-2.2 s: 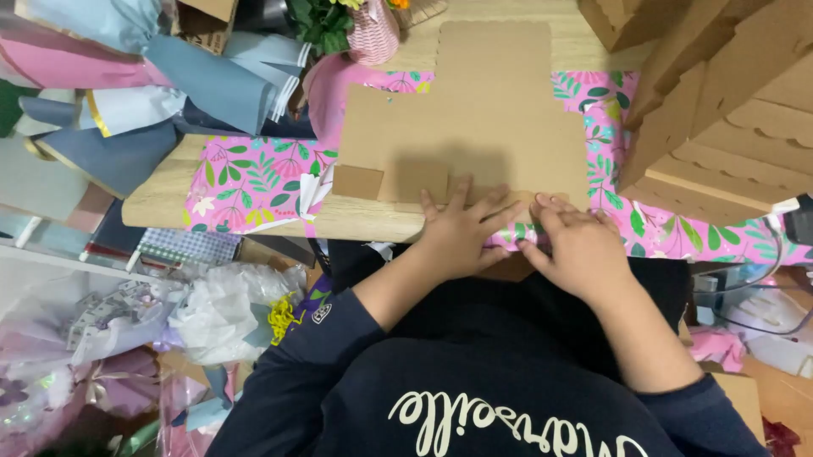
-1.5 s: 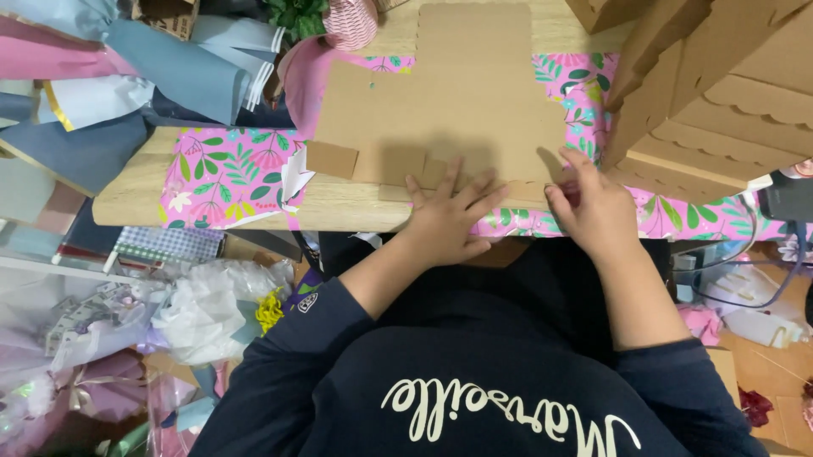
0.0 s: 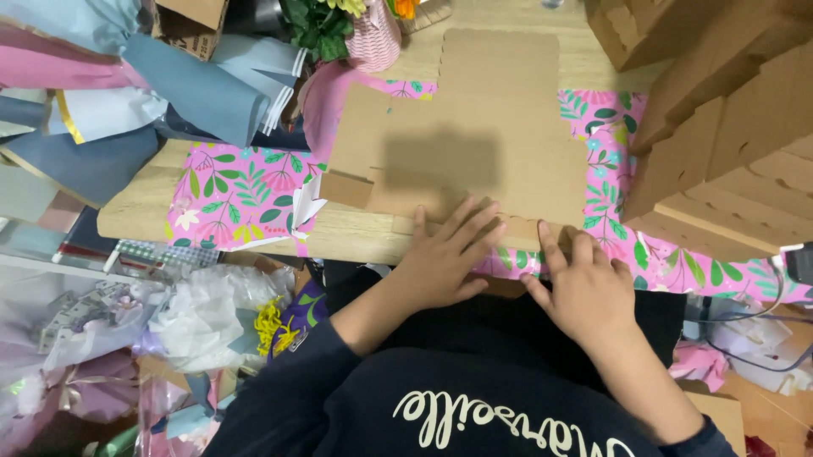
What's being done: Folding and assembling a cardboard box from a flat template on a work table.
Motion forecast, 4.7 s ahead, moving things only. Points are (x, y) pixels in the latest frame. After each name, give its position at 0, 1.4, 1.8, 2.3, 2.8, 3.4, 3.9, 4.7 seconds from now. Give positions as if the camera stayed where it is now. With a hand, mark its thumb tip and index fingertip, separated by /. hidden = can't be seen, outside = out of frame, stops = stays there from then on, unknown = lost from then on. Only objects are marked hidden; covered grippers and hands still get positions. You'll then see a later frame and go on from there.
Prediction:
brown cardboard box template: (457, 168) (473, 215) (476, 213) (489, 222) (499, 226) (488, 236) (452, 220) (453, 227)
left hand: (482, 286)/(504, 231) (424, 258)/(447, 252) (424, 243)/(444, 232) (436, 128)/(446, 123) (447, 143)/(451, 127) (392, 181)/(398, 118) (346, 167)/(339, 139) (387, 174)/(389, 142)
right hand: (525, 281)/(543, 230) (560, 268)/(596, 227) (575, 274)/(588, 244) (601, 255)/(612, 242) (635, 252)/(645, 251) (643, 245)/(661, 237) (607, 232)/(600, 228) (562, 236)/(571, 209)

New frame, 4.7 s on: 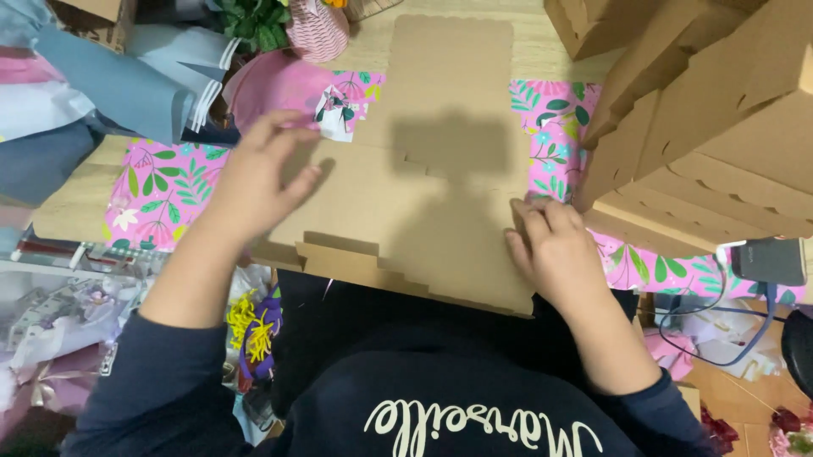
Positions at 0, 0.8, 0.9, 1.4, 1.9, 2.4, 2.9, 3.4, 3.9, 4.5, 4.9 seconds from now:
left hand: (319, 169)/(321, 135) (444, 207)/(453, 182) (448, 203)/(459, 184) (441, 227)/(449, 220) (441, 221)/(458, 213) (436, 233)/(463, 210) (388, 201)/(407, 165) (388, 177)/(408, 166) (381, 214)/(389, 213) (337, 184)/(347, 143) (352, 158)/(357, 159)
right hand: (510, 232)/(519, 205) (499, 232)/(513, 191) (500, 234)/(514, 197) (503, 236)/(498, 223) (504, 233)/(503, 217) (497, 231)/(499, 218) (448, 216)/(459, 183) (434, 220)/(445, 187) (425, 230)/(429, 217) (384, 186)/(388, 142) (417, 175)/(423, 169)

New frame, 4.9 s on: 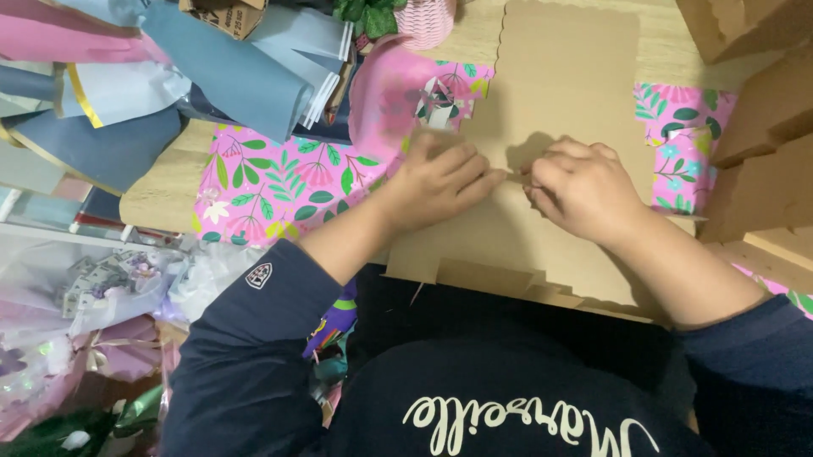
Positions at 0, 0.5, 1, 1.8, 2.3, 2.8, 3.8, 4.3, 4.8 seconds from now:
brown cardboard box template: (533, 235) (528, 269) (528, 278) (531, 267) (535, 268) (538, 273) (541, 272) (516, 251) (505, 166)
left hand: (484, 175)/(490, 177) (461, 225)/(476, 227) (442, 245)/(467, 238) (429, 197)/(441, 160) (425, 197)/(429, 165) (431, 258)/(433, 247) (424, 239)/(433, 204) (366, 227)/(367, 228) (466, 270)/(458, 238)
right hand: (533, 190)/(542, 184) (516, 238)/(517, 224) (513, 277)/(497, 242) (501, 259)/(484, 222) (504, 264)/(483, 229) (503, 263)/(486, 228) (499, 247)/(487, 225) (587, 295)/(582, 265) (561, 298)/(567, 251)

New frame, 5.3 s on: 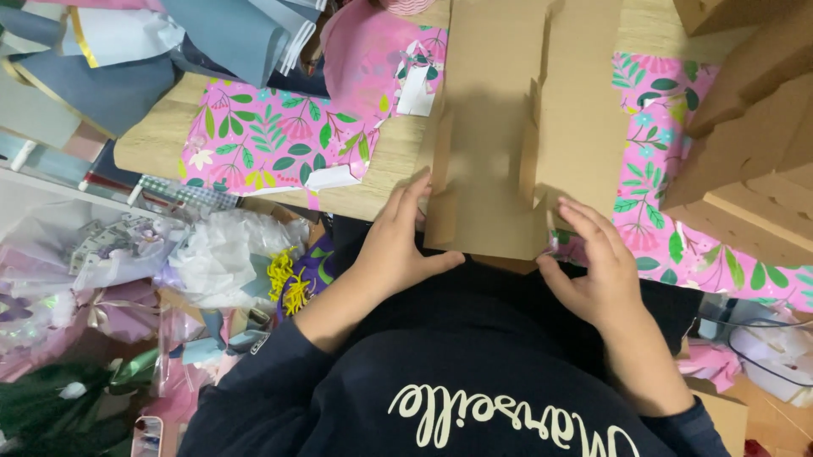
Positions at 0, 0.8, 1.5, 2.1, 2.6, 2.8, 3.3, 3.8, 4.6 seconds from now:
brown cardboard box template: (489, 127) (497, 114) (497, 110) (500, 112) (505, 110) (505, 107) (525, 93) stops
left hand: (458, 256)/(426, 174) (465, 247)/(460, 193) (451, 211)/(442, 190) (440, 176)/(405, 184) (445, 170)/(416, 175) (476, 199)/(476, 192) (526, 183)/(505, 186) (519, 182)/(527, 172) (524, 188)/(533, 176)
right hand: (539, 253)/(562, 206) (522, 232)/(514, 211) (539, 234)/(565, 175) (534, 229)/(539, 219) (545, 194)/(538, 193) (550, 197)/(539, 199) (556, 196)/(547, 199) stops

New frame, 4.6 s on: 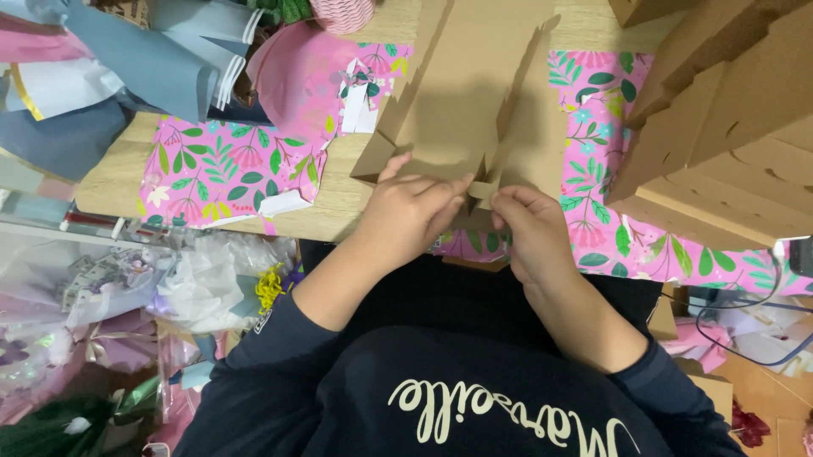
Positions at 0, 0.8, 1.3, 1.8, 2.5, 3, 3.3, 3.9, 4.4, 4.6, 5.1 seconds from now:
brown cardboard box template: (455, 102) (456, 98) (450, 97) (463, 93) (489, 69) (494, 60) (501, 62) (463, 73) (432, 84) (429, 91) (429, 93)
left hand: (459, 198)/(468, 185) (454, 202)/(464, 189) (443, 203)/(461, 192) (444, 201)/(462, 191) (442, 177)/(431, 175) (466, 143)/(455, 158) (452, 148)/(452, 162) (466, 158)/(476, 163) (436, 170)/(442, 177) (428, 181)/(436, 185) (419, 189)/(420, 194)
right hand: (494, 199)/(490, 203) (497, 197)/(491, 202) (477, 200)/(467, 205) (475, 181)/(463, 200) (518, 161)/(536, 153) (478, 167)/(483, 161) (492, 166)/(494, 162) (504, 154)/(499, 171) (473, 173)/(461, 177) (475, 178)/(461, 188) (443, 192)/(435, 189)

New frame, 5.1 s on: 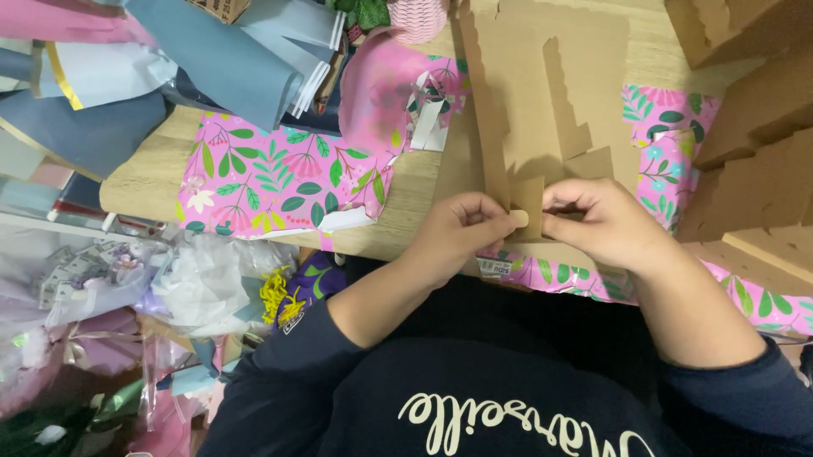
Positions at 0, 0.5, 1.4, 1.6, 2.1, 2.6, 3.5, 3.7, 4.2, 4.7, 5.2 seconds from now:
brown cardboard box template: (533, 124) (536, 123) (540, 109) (538, 110) (546, 111) (547, 119) (553, 140) (548, 136) (529, 129) (514, 130) (524, 119)
left hand: (515, 221)/(512, 226) (516, 228)/(510, 232) (515, 213)/(512, 211) (515, 214)/(512, 212) (525, 224)/(511, 223) (530, 231)/(512, 221) (541, 250)/(528, 247) (480, 226)/(499, 232) (462, 198)/(450, 194) (536, 220)/(527, 219) (511, 194)/(501, 196)
right hand: (532, 225)/(523, 221) (534, 230)/(524, 232) (546, 215)/(538, 203) (545, 215)/(540, 206) (544, 224)/(538, 215) (539, 225)/(530, 221) (544, 240)/(539, 215) (619, 166)/(611, 152) (579, 145)/(581, 190) (566, 155)/(564, 174) (567, 167)/(562, 181)

